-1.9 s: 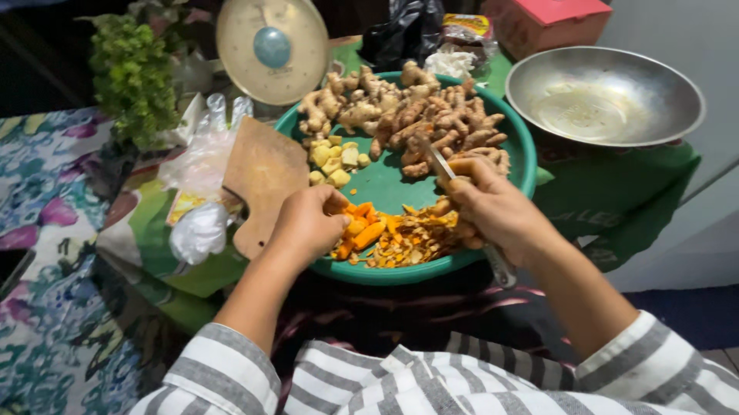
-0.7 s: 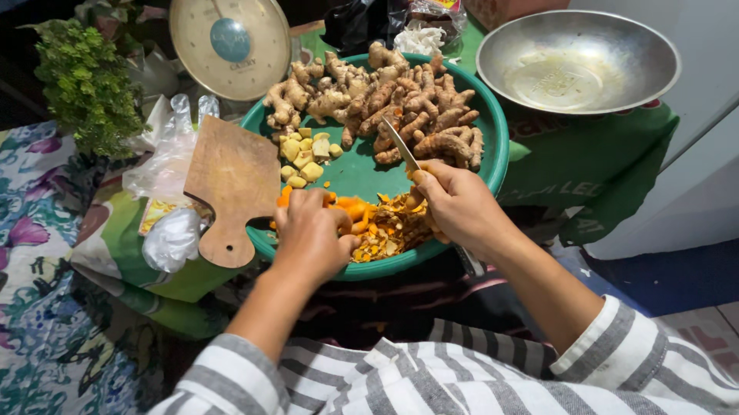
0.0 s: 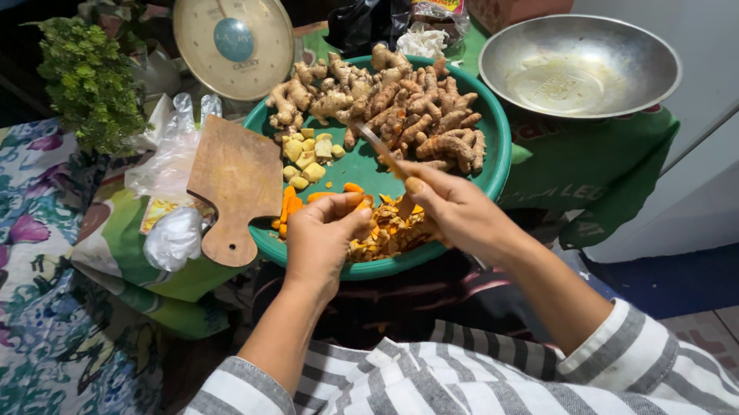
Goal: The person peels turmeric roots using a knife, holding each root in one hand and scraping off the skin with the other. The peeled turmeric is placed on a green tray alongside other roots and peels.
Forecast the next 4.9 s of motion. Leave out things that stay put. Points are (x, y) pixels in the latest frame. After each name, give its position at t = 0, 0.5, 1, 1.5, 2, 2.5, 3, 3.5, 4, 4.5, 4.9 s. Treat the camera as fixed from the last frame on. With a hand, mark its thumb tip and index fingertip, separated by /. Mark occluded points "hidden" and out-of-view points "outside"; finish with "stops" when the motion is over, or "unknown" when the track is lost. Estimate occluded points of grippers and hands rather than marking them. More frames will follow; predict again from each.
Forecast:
small steel knife: (418, 194) (395, 209) (395, 206) (428, 190) (428, 195) (428, 197) (426, 198) stops
small peeled turmeric piece: (363, 205) (361, 187) (373, 186) (376, 185) (272, 197) hidden hidden hidden hidden hidden hidden
left hand: (367, 210)/(363, 198) (357, 200)/(351, 189) (372, 193)/(368, 189) (372, 195)/(362, 185) (272, 201)/(263, 192) (298, 223)/(289, 203) (299, 223)/(305, 208) (299, 218)/(302, 212) (304, 218)/(308, 208) (300, 213)/(303, 209) (298, 215)/(305, 206)
right hand: (412, 186)/(393, 166) (398, 212)/(374, 176) (394, 205)/(377, 182) (424, 172)/(405, 172) (421, 176)/(415, 182) (420, 176)/(412, 184) (419, 175)/(409, 183) (417, 177)/(407, 183) (417, 180)/(406, 182) stops

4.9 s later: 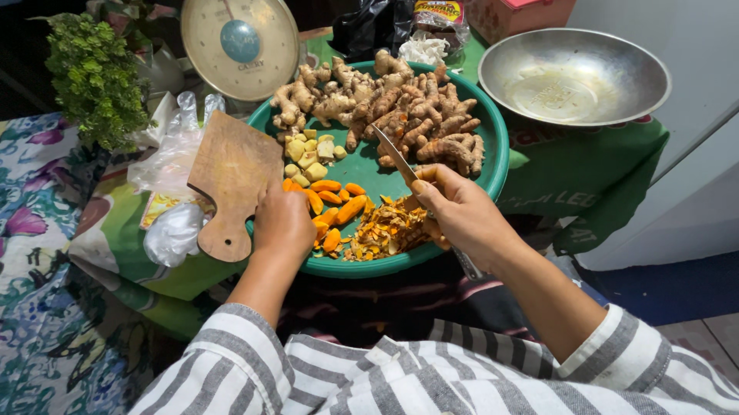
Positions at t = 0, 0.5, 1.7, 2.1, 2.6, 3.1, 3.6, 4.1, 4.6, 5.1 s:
small steel knife: (424, 199) (423, 199) (427, 192) (403, 219) (385, 224) (383, 225) (391, 226) (382, 226) (383, 224) (403, 205)
small peeled turmeric piece: hidden (297, 181) (332, 195) (351, 203) (353, 202) (357, 208) stops
left hand: (300, 214)/(307, 206) (312, 211)/(309, 201) (327, 198)/(324, 186) (342, 204)/(336, 193) (341, 208)/(341, 194) (349, 208)/(345, 196) (343, 208)/(340, 195) (344, 203)/(341, 192) (352, 207)/(347, 195) (353, 211)/(348, 198)
right hand: (415, 183)/(407, 188) (414, 185)/(407, 189) (423, 174)/(413, 177) (382, 209)/(375, 194) (362, 215)/(350, 193) (362, 210)/(357, 207) (372, 202)/(370, 198) (361, 213)/(352, 198) (372, 214)/(357, 197) (394, 182)/(385, 186)

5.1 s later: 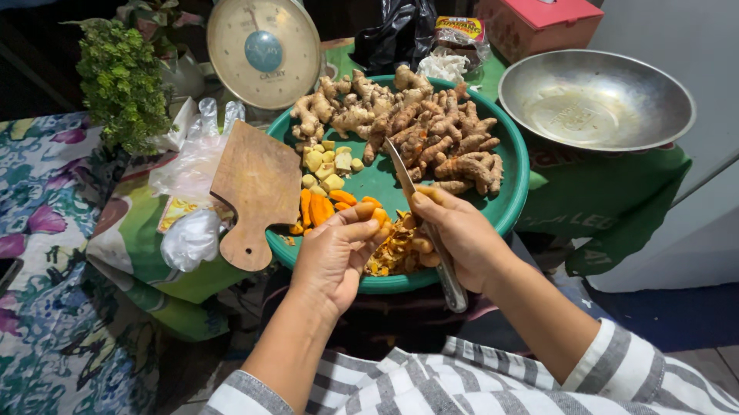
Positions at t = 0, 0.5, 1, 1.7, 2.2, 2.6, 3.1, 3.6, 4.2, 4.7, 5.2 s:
small steel knife: (423, 219) (415, 222) (404, 235) (408, 231) (410, 229) (409, 230) (410, 229) (409, 227) (407, 228) (407, 229) (418, 221)
small peeled turmeric piece: (379, 217) (373, 215) (373, 216) (366, 221) (363, 221) (346, 197) (349, 207) (344, 204) (344, 209) (345, 218) (347, 221)
left hand: (373, 223)/(368, 209) (356, 218)/(361, 206) (365, 222)/(365, 211) (356, 226)/(357, 210) (363, 226)/(354, 211) (344, 205)/(327, 175) (354, 216)/(335, 178) (333, 198)/(338, 198) (330, 203)/(339, 202) (331, 211)/(336, 209) (341, 225)/(342, 210)
right hand: (415, 196)/(406, 200) (408, 204)/(394, 203) (390, 221)/(376, 213) (396, 216)/(383, 210) (398, 216)/(383, 213) (399, 216)/(385, 213) (402, 214)/(388, 211) (402, 214)/(388, 210) (401, 213)/(386, 209) (400, 216)/(386, 211) (413, 199)/(401, 202)

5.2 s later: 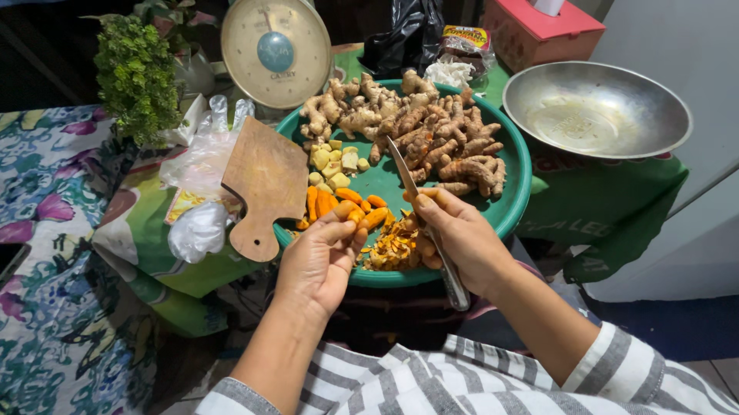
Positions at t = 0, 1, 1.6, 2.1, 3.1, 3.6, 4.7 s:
small steel knife: (424, 219) (483, 195) (472, 195) (474, 200) (452, 211) (445, 209) (420, 169)
left hand: (347, 221)/(348, 207) (335, 183)/(325, 166) (357, 221)/(351, 196) (314, 216)/(330, 200) (289, 214)/(286, 218) (301, 226)/(292, 223) (372, 234)/(360, 219)
right hand: (420, 197)/(408, 200) (463, 187)/(455, 184) (453, 202)/(445, 190) (456, 204)/(448, 195) (441, 217)/(435, 212) (432, 216)/(431, 213) (397, 186)/(404, 160)

